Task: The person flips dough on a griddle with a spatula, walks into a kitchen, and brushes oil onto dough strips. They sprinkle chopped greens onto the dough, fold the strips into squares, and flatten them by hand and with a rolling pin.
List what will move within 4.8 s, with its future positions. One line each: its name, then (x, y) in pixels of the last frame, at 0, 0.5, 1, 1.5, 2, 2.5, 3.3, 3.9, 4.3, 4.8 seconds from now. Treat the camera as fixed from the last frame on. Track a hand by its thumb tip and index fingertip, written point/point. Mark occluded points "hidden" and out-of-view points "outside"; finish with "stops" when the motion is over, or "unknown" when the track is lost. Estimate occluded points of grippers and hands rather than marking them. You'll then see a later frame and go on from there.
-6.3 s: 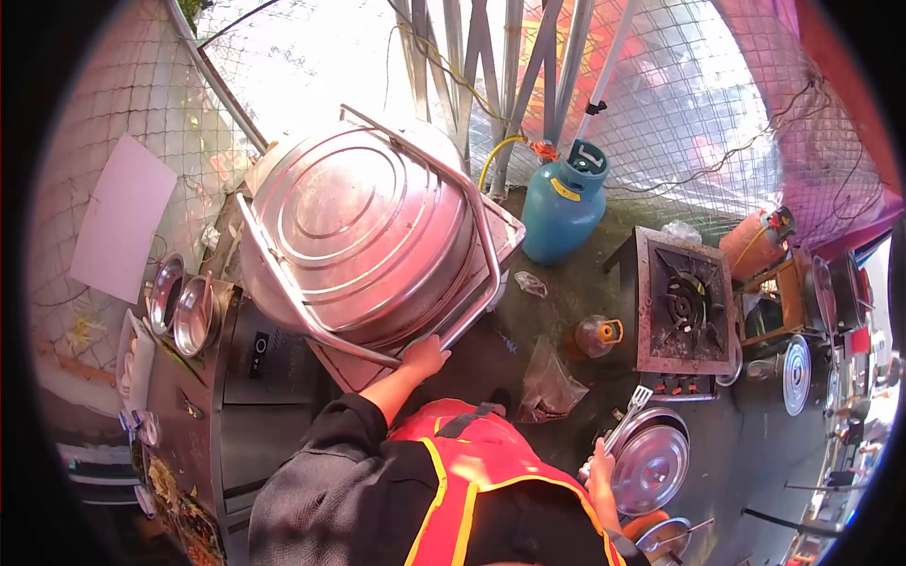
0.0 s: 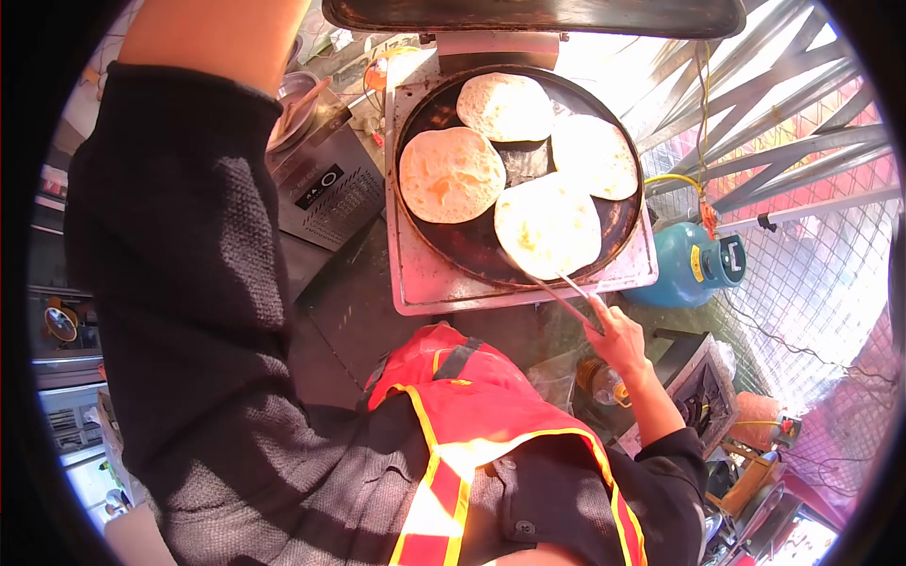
metal tongs: hidden hidden hidden (652, 363) (557, 300) (221, 223) hidden hidden hidden hidden
round steel griddle lid with handle: hidden hidden hidden (530, 150) (506, 132) (506, 132) hidden hidden hidden hidden

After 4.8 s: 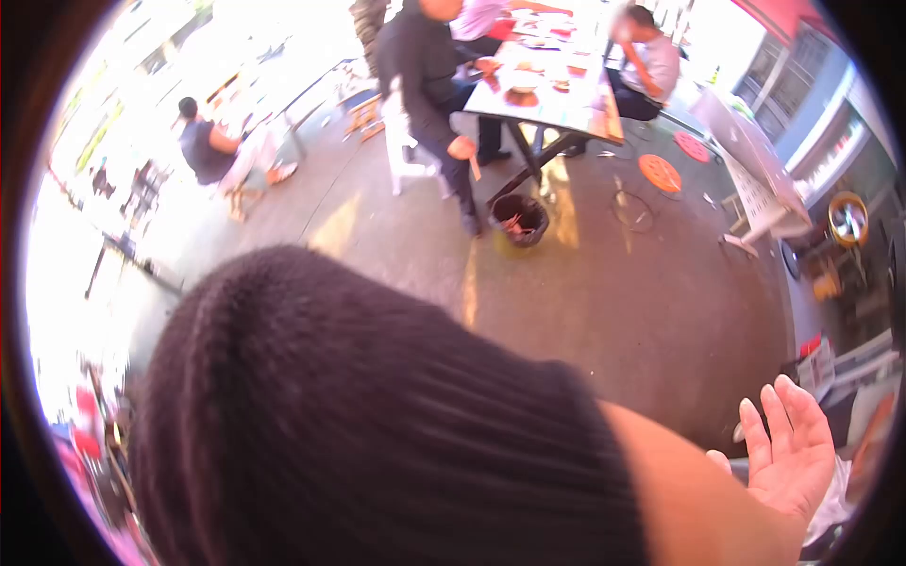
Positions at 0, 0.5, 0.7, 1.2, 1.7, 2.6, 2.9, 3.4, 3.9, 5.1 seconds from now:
left hand: (621, 438)/(634, 413) (612, 260)/(620, 257) (657, 241)/(662, 239) (683, 224)/(676, 220) (787, 242)/(785, 242) (835, 266)/(833, 265) (839, 274)/(837, 274) (852, 286)/(850, 286) (859, 295)/(857, 295) (853, 241)/(852, 241)
right hand: (778, 427)/(788, 383) (612, 392)/(617, 389) (601, 422)/(599, 425) (695, 362)/(692, 364) (725, 370)/(722, 372) (816, 345)/(814, 347) (826, 337)/(825, 340) (841, 325)/(839, 328) (848, 343)/(847, 344) (865, 291)/(865, 291)

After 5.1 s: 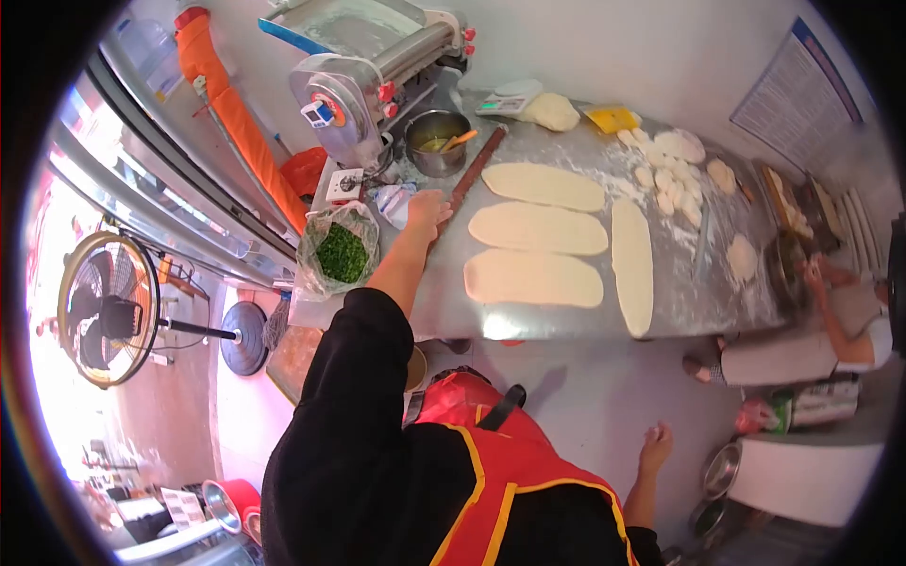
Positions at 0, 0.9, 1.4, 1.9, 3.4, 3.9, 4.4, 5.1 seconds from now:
long wooden rolling pin: (460, 191) (451, 210) stops
metal oil pot: (437, 143) (482, 132) (508, 190) (495, 179) (411, 226) (388, 230) (384, 234) (397, 225)
orange pastry brush with blue band: (454, 141) (491, 154) (537, 179) (564, 171) (556, 272) (580, 283) (475, 242) (608, 231)
left hand: (439, 189)/(441, 193) (446, 143)/(448, 153) (477, 198)/(470, 209) (461, 195)/(461, 205) (373, 242)/(380, 245) (354, 250)/(361, 252) (352, 254)/(360, 256) (366, 244)/(373, 246)
right hand: (650, 432)/(654, 426) (507, 166)/(505, 133) (534, 162)/(532, 160) (579, 155)/(572, 157) (545, 272)/(548, 268) (579, 269)/(576, 271) (474, 225)/(475, 217) (613, 216)/(610, 217)

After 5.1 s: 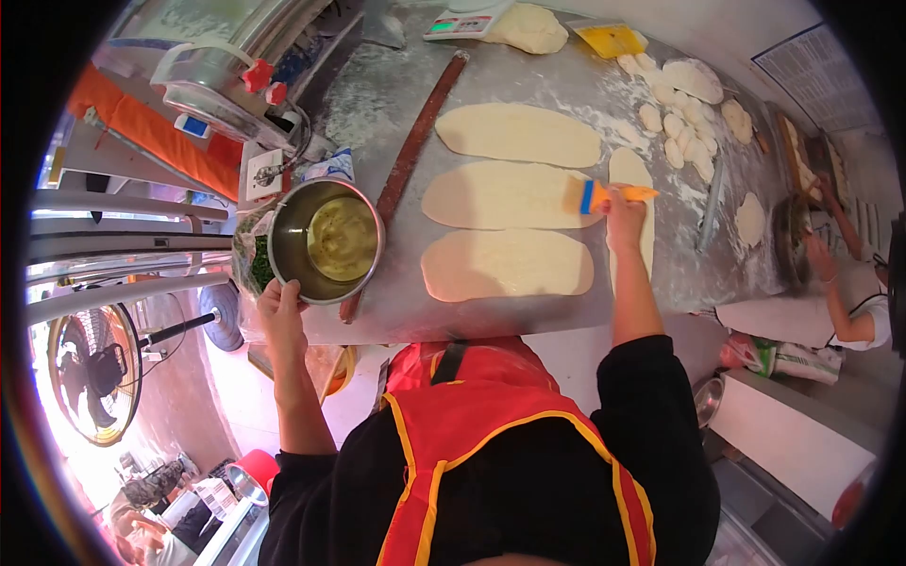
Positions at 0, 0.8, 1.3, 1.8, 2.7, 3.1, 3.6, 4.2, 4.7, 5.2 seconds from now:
metal oil pot: (326, 241) (317, 252) (347, 227) (335, 246) (441, 199) (459, 203) (483, 199) (477, 205) (396, 94) (367, 85)
orange pastry brush with blue band: (603, 195) (494, 116) (604, 147) (444, 145) (630, 296) (638, 147) (636, 336) (637, 146) (395, 67) (395, 67)
left hand: (292, 280)/(302, 278) (291, 295)/(299, 298) (312, 267)/(321, 266) (304, 286)/(314, 287) (392, 224)/(401, 232) (415, 226)/(420, 235) (436, 218)/(444, 221) (431, 234)/(430, 250) (363, 123)/(371, 133) (370, 121)/(360, 124)
right hand: (613, 187)/(609, 186) (486, 104)/(485, 105) (615, 131)/(612, 131) (445, 143)/(443, 129) (643, 293)/(641, 283) (653, 153)/(651, 145) (648, 350)/(645, 337) (661, 147)/(658, 142) (494, 82)/(498, 59) (540, 108)/(533, 94)

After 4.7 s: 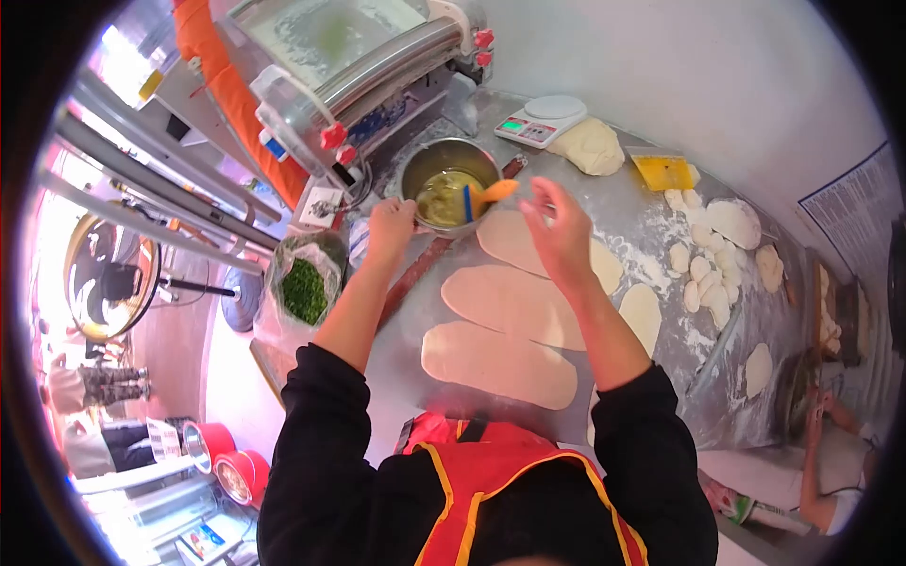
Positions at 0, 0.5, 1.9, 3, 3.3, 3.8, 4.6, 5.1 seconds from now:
metal oil pot: (449, 185) (431, 163) stops
left hand: (412, 203)/(416, 214) (423, 198)/(414, 197) (417, 337)/(410, 312) (419, 329)/(414, 306) stops
right hand: (524, 207)/(534, 186) (568, 234)/(566, 218) (445, 262)/(443, 258) (613, 307)/(618, 298) (555, 307)/(556, 300) (571, 347)/(580, 337) (561, 392)/(565, 384) (647, 354)/(649, 347)

